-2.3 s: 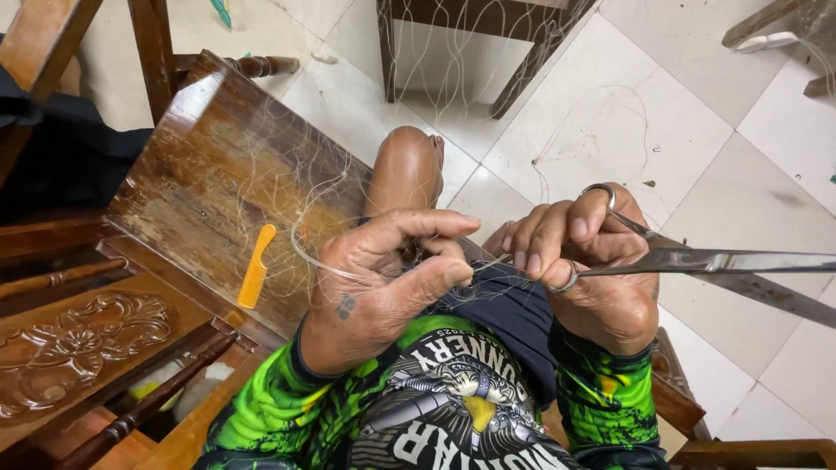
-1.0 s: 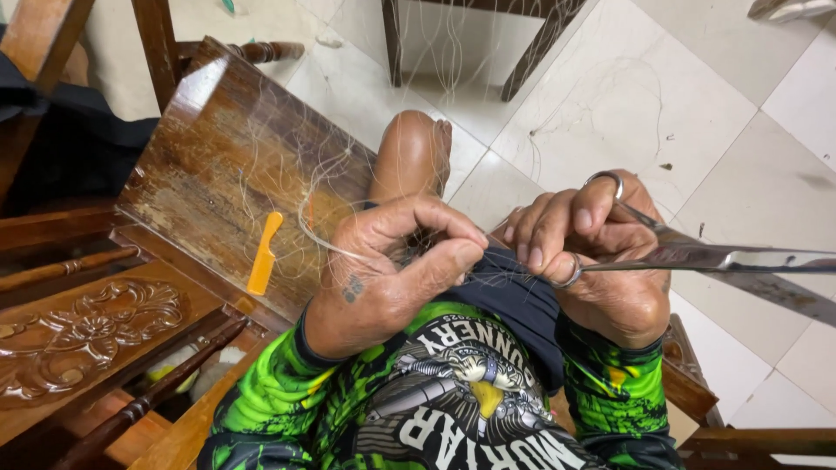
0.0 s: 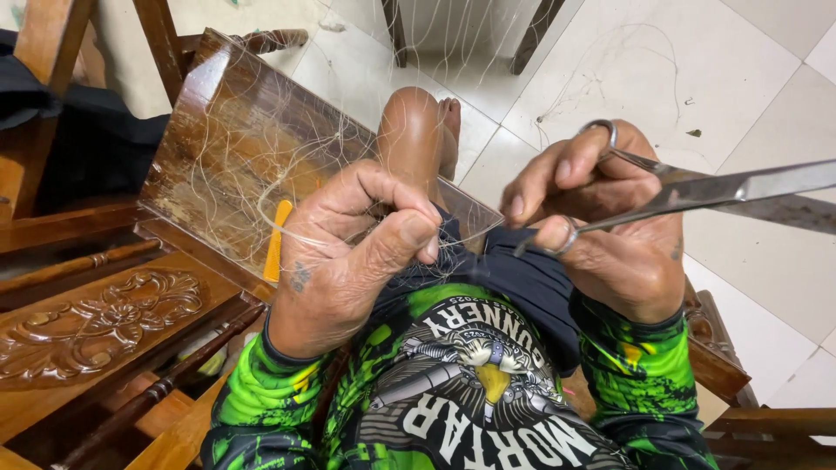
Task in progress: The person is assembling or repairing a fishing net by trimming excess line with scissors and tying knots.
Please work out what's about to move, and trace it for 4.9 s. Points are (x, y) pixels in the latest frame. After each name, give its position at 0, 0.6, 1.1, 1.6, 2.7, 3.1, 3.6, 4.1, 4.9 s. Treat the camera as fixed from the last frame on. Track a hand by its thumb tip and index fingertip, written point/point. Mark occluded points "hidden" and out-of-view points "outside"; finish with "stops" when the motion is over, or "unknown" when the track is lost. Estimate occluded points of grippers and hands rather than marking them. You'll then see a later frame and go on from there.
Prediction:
metal scissors: (686, 192) (451, 307) (446, 275) (439, 293) (467, 293) (551, 269) (629, 241) (653, 230) (665, 236)
clear nylon fishing net: (340, 141) (321, 146) (329, 147) (329, 145) (317, 156) (314, 154) (316, 143) (310, 144) (319, 149)
left hand: (426, 216)/(430, 218) (414, 218)/(413, 217) (419, 222)/(417, 223) (408, 220)/(407, 221) (425, 223)/(426, 225) (416, 225)/(420, 226) (411, 216)/(409, 226) (424, 225)/(421, 233) (414, 195)/(411, 204)
right hand: (537, 230)/(571, 183) (450, 366)/(462, 342) (443, 332)/(468, 312) (453, 356)/(459, 332) (470, 357)/(484, 331) (513, 320)/(521, 303) (512, 284)/(508, 265) (509, 235)/(511, 221) (528, 249)/(534, 237)

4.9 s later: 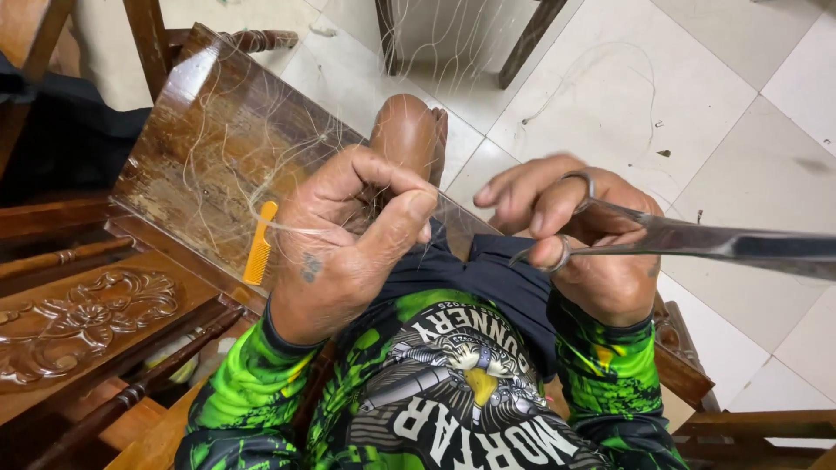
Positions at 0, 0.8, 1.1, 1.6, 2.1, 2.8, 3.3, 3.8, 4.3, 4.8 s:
metal scissors: (666, 236) (629, 188) (604, 218) (582, 245) (569, 238) (559, 233) (561, 229) (557, 228) (555, 234) (550, 232)
clear nylon fishing net: (333, 141) (350, 133) (347, 132) (335, 133) (309, 137) (294, 134) (297, 135) (308, 130) (317, 127) (309, 130)
left hand: (425, 191)/(422, 200) (427, 194)/(429, 194) (414, 210)/(414, 215) (415, 224)/(411, 236) (421, 229)/(424, 228) (413, 223)/(416, 225) (420, 224)/(422, 223) (417, 221)/(420, 218) (419, 219)/(419, 221) (417, 224)/(422, 226)
right hand: (536, 247)/(540, 236) (510, 190)/(561, 153) (497, 204)/(548, 170) (486, 217)/(527, 192) (478, 216)/(520, 196) (473, 221)/(512, 196) (474, 213)/(515, 189) (476, 213)/(514, 189) (477, 219)/(516, 195) (473, 211)/(509, 190)

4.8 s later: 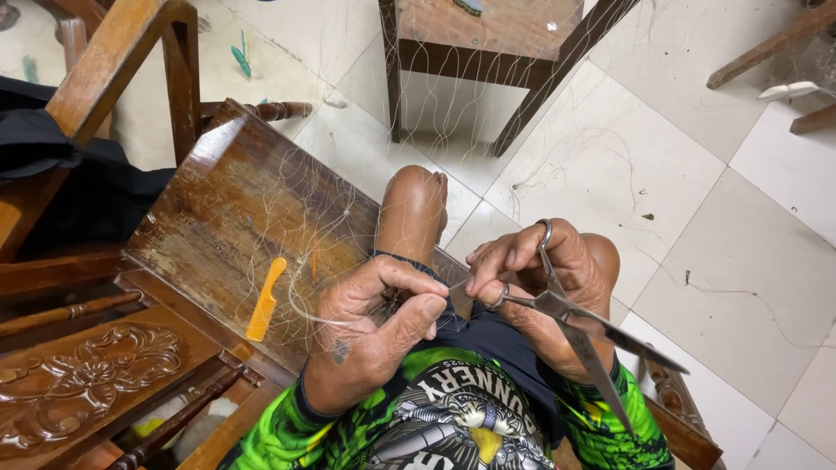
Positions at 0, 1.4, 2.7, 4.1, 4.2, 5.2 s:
metal scissors: (555, 305) (564, 317) (568, 319) (502, 314) stops
left hand: (436, 295)/(440, 296) (433, 294)/(435, 295) (438, 287)/(441, 288) (463, 312)/(455, 308) (463, 311)/(457, 312) (463, 316)/(456, 322)
right hand: (486, 285)/(518, 268) (484, 294)/(520, 277) (483, 309)/(513, 284) (526, 328)/(530, 310) (529, 331)/(530, 312) (552, 335)/(555, 328)

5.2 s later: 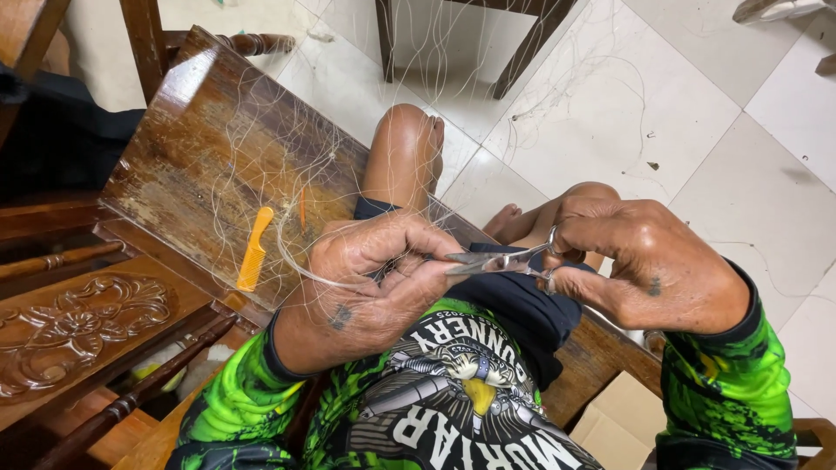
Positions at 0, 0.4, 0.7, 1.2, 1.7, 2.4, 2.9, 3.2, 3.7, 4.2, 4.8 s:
metal scissors: (503, 262) (582, 271) (618, 231) (570, 248) (596, 240) (563, 256) (585, 231) (566, 244) (557, 225) (657, 162) (677, 224)
clear nylon fishing net: (332, 154) (333, 156) (328, 149) (344, 154) (354, 152) (357, 158) (357, 155) (361, 159) (367, 150) (370, 155) (355, 150)
left hand: (458, 262)/(450, 268) (430, 236)/(431, 235) (400, 219)/(407, 216) (441, 232)/(442, 228) (442, 231)/(442, 230) (445, 234)/(447, 235) (442, 231)/(442, 230) (457, 252)/(456, 226) (447, 243)/(440, 249) (438, 240)/(433, 243) (440, 238)/(438, 239)
right hand: (554, 283)/(556, 276) (540, 299)/(530, 284) (522, 255)/(516, 251) (474, 269)/(505, 221) (616, 281)/(528, 213) (486, 261)/(521, 218) (490, 252)/(530, 214) (611, 251)/(524, 215) (520, 273)/(510, 224) (544, 253)/(559, 205) (554, 278)/(570, 242)

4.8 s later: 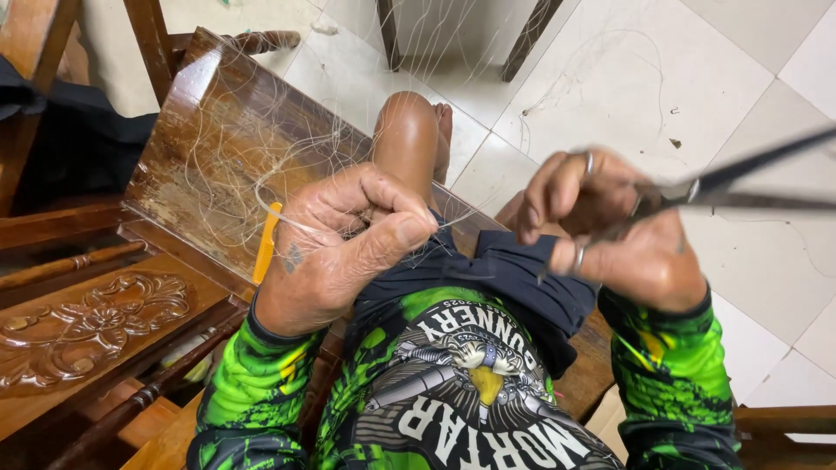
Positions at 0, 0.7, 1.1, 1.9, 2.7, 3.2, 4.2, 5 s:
metal scissors: (673, 196) (472, 263) (468, 260) (477, 274) (626, 219) (648, 245) (650, 256) (627, 268)
clear nylon fishing net: (333, 136) (333, 145) (334, 148) (340, 148) (343, 144) (366, 142) (369, 148) (349, 151)
left hand: (423, 222)/(423, 223) (432, 248)/(432, 248) (436, 250)/(434, 251) (432, 247)/(429, 251) (415, 201)/(420, 204) (451, 207)/(461, 211) (413, 187)/(418, 190) (421, 217)/(435, 207)
right hand: (546, 259)/(561, 220) (492, 308)/(516, 286) (489, 301)/(516, 285) (505, 290)/(508, 303) (559, 279)/(536, 280) (577, 296)/(554, 295) (570, 299)/(548, 294) (560, 304)/(543, 303)

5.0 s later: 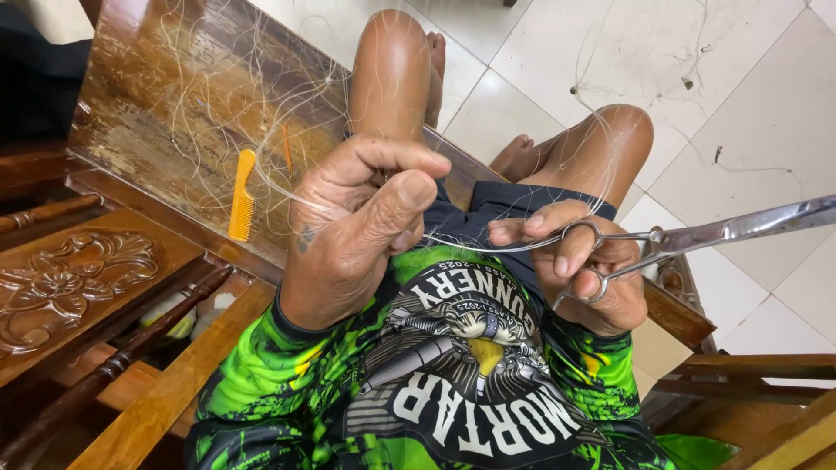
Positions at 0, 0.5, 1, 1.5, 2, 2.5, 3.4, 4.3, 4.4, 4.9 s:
metal scissors: (666, 240) (670, 235) (670, 227) (669, 221) (650, 239) (723, 247) (706, 189) (771, 211) (724, 226) (680, 287)
clear nylon fishing net: (327, 89) (327, 89) (328, 88) (319, 100) (334, 96) (334, 95) (335, 98) (345, 84) stops
left hand: (422, 180)/(438, 166) (420, 198)/(450, 169) (446, 214)/(461, 187) (463, 204)/(469, 199) (495, 214)/(497, 212) (490, 214)/(486, 216) (495, 215)/(491, 214) (468, 210)/(465, 210) (460, 203)/(457, 202) (478, 190)/(473, 191)
right hand: (581, 280)/(560, 277) (591, 275)/(568, 272) (585, 269)/(565, 272) (584, 246)/(568, 246) (526, 268)/(505, 248) (585, 243)/(567, 240) (568, 215)/(543, 200) (614, 239)/(586, 226) (590, 254)/(567, 239) (547, 274)/(523, 252)

